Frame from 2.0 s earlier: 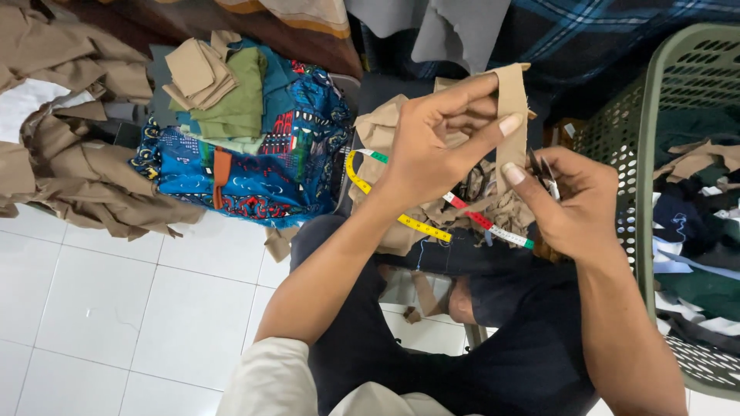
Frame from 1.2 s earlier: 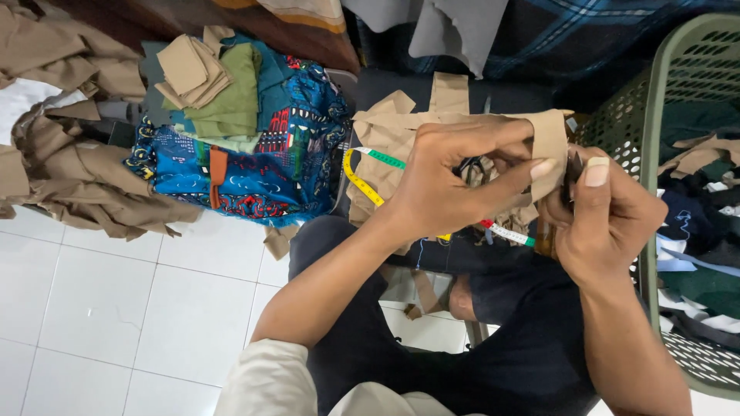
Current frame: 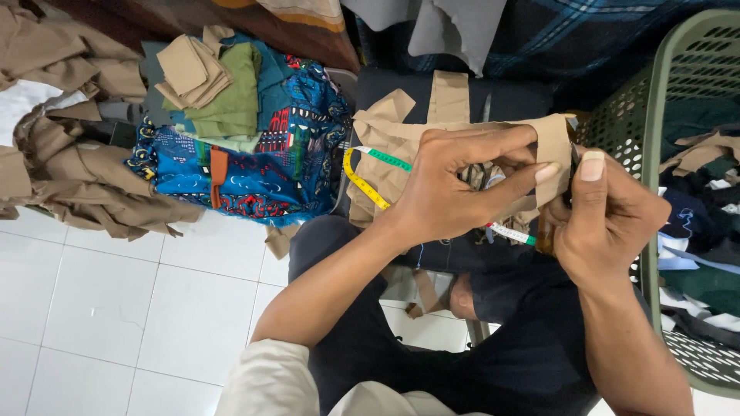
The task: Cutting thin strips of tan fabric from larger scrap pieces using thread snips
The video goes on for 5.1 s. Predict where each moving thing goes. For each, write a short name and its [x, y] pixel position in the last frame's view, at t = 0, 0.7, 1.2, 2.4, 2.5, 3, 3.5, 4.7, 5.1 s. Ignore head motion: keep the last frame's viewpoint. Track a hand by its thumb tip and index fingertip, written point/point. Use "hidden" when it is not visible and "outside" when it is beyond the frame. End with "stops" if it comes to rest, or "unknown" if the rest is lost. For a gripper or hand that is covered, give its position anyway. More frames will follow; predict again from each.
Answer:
tan fabric strip: [552, 148] [547, 138] [529, 132] [553, 136] [554, 135] [555, 135] [556, 140] [557, 145] [545, 129]
black thread snips: [573, 171] [582, 156] [572, 182] [569, 164] [569, 163] [570, 167] [591, 150] [619, 163] [633, 158]
left hand: [543, 170]/[546, 136] [538, 175]/[543, 128] [526, 152]/[529, 128] [541, 165]/[540, 118] [542, 167]/[539, 121] [545, 170]/[539, 119] [544, 171]/[542, 121] [550, 170]/[554, 134] [540, 154]/[539, 117]
right hand: [593, 158]/[570, 219] [590, 160]/[569, 132] [532, 161]/[537, 170] [586, 158]/[557, 212] [584, 158]/[553, 211] [587, 158]/[552, 213] [586, 155]/[567, 157] [585, 141]/[570, 166] [594, 134]/[583, 163]

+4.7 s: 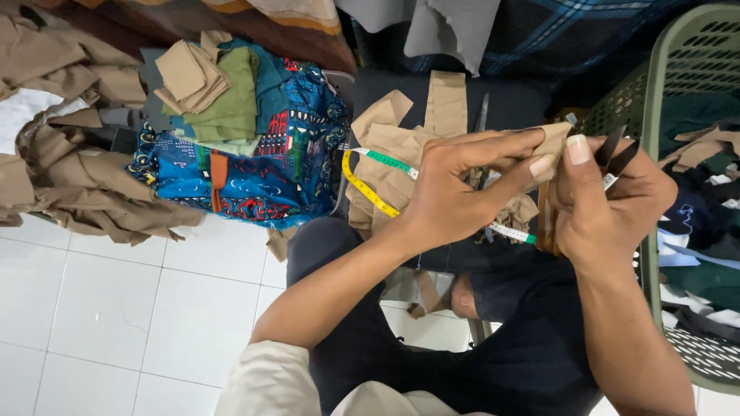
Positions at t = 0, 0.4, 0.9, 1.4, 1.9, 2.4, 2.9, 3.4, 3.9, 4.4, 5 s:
tan fabric strip: [552, 144] [538, 130] [539, 127] [540, 133] [546, 135] [545, 135] [540, 130] [544, 134] [523, 119] [509, 108] [518, 106]
black thread snips: [614, 162] [628, 156] [619, 148] [590, 176] [611, 164] [617, 160] [625, 157] [630, 151] [642, 148] [637, 148] [614, 146]
left hand: [544, 169]/[547, 134] [534, 154]/[532, 117] [532, 157]/[531, 116] [533, 155]/[539, 132] [534, 161]/[541, 134] [526, 153]/[535, 128] [529, 149]/[535, 122] [535, 163]/[538, 120] [519, 138]/[521, 101] [500, 126]/[495, 89] [515, 133]/[510, 98]
right hand: [580, 140]/[565, 165] [588, 133]/[578, 162] [583, 138]/[567, 133] [539, 159]/[542, 163] [562, 144]/[551, 154] [571, 138]/[574, 186] [585, 134]/[579, 159] [590, 129]/[582, 154] [605, 124]/[596, 158] [602, 125]/[594, 148] [581, 137]/[556, 154]

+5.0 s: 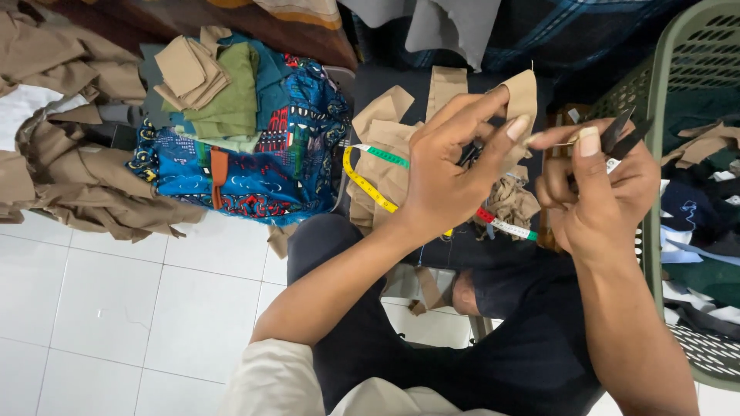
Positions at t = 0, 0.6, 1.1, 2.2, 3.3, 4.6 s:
tan fabric strip: [521, 102] [527, 113] [508, 98] [510, 104] [536, 116] [548, 126]
black thread snips: [619, 142] [618, 143] [566, 166] [525, 155] [581, 150] [630, 157]
left hand: [518, 130]/[513, 94] [513, 132]/[519, 106] [501, 121]/[499, 97] [507, 124]/[503, 101] [534, 152]/[527, 104] [534, 152]/[539, 119]
right hand: [585, 133]/[559, 150] [583, 130]/[574, 151] [608, 149]/[539, 123] [532, 162]/[520, 147] [564, 150]/[552, 135] [587, 127]/[582, 196]

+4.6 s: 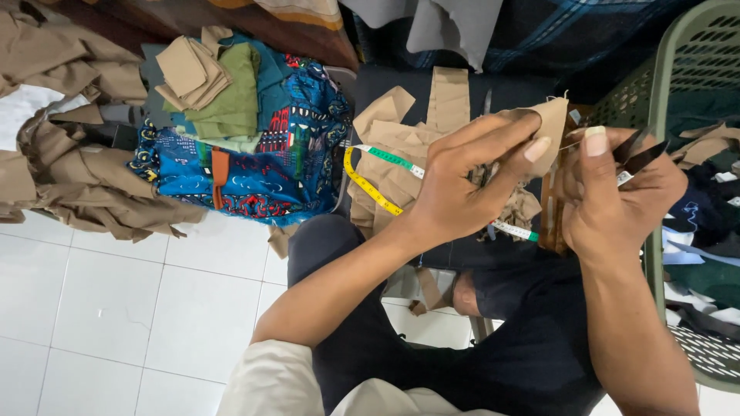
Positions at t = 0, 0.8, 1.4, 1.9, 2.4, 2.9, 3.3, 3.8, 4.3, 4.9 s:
tan fabric strip: [550, 127] [551, 138] [540, 126] [536, 125] [524, 115] [487, 102] [498, 106] [503, 110] [501, 113] [540, 120]
black thread snips: [632, 158] [647, 152] [620, 162] [637, 159] [640, 154] [583, 141] [550, 180] [556, 183] [566, 179] [609, 158]
left hand: [535, 154]/[541, 121] [540, 158]/[546, 126] [532, 148]/[536, 127] [521, 147]/[528, 125] [514, 136]/[517, 115] [480, 110]/[480, 86] [487, 117]/[488, 95] [495, 123]/[492, 98] [489, 121]/[488, 97] [532, 152]/[523, 90]
right hand: [589, 129]/[584, 197] [608, 121]/[596, 176] [579, 133]/[576, 182] [596, 125]/[587, 192] [604, 124]/[596, 193] [557, 124]/[557, 116] [507, 173]/[500, 170] [505, 173]/[502, 179] [514, 170]/[512, 173] [601, 131]/[571, 119]

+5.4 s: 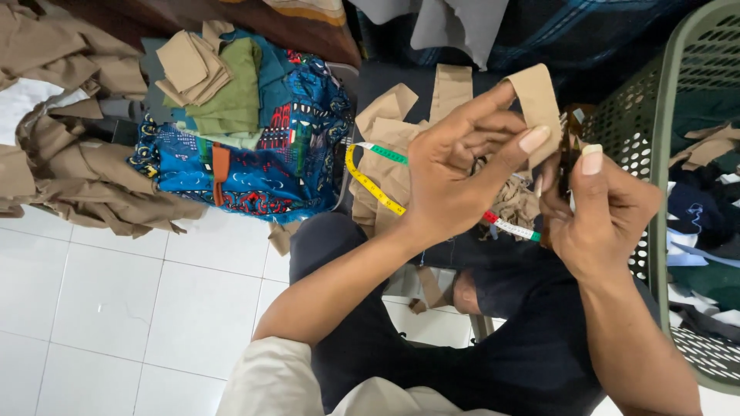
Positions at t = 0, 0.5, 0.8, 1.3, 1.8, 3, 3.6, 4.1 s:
tan fabric strip: [538, 109] [552, 121] stops
left hand: [531, 147]/[513, 85] [546, 155]/[526, 102] stops
right hand: [587, 158]/[542, 193] [592, 154]/[559, 214] [589, 151]/[554, 209] [588, 149]/[554, 207] [590, 148]/[572, 218] [590, 150]/[560, 213] [587, 149]/[551, 205] [584, 149]/[564, 217]

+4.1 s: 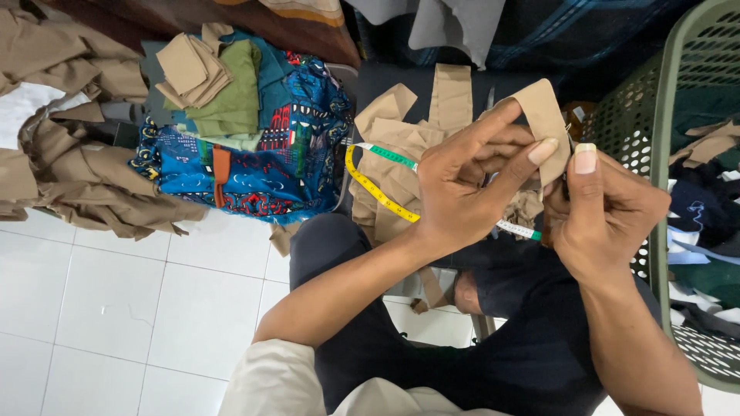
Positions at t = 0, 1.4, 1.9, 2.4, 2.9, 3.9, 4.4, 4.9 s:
tan fabric strip: [547, 120] [549, 124] [552, 125] [556, 127] [560, 132] [562, 131] [589, 147] [561, 139]
black thread snips: [569, 164] [570, 166] [570, 167] [582, 162] [583, 156] [599, 167] [622, 156] [629, 155]
left hand: [542, 157]/[518, 105] [547, 159]/[525, 109] [548, 160]/[527, 110] [550, 163]/[531, 112] [551, 165]/[537, 122] [553, 166]/[536, 120] [564, 213]/[587, 167] [559, 170]/[573, 139]
right hand: [581, 149]/[562, 217] [585, 150]/[567, 218] [587, 151]/[556, 212] [599, 149]/[583, 222] [599, 152]/[582, 224] [622, 149]/[575, 163] [629, 133]/[570, 121] [572, 147]/[576, 136]

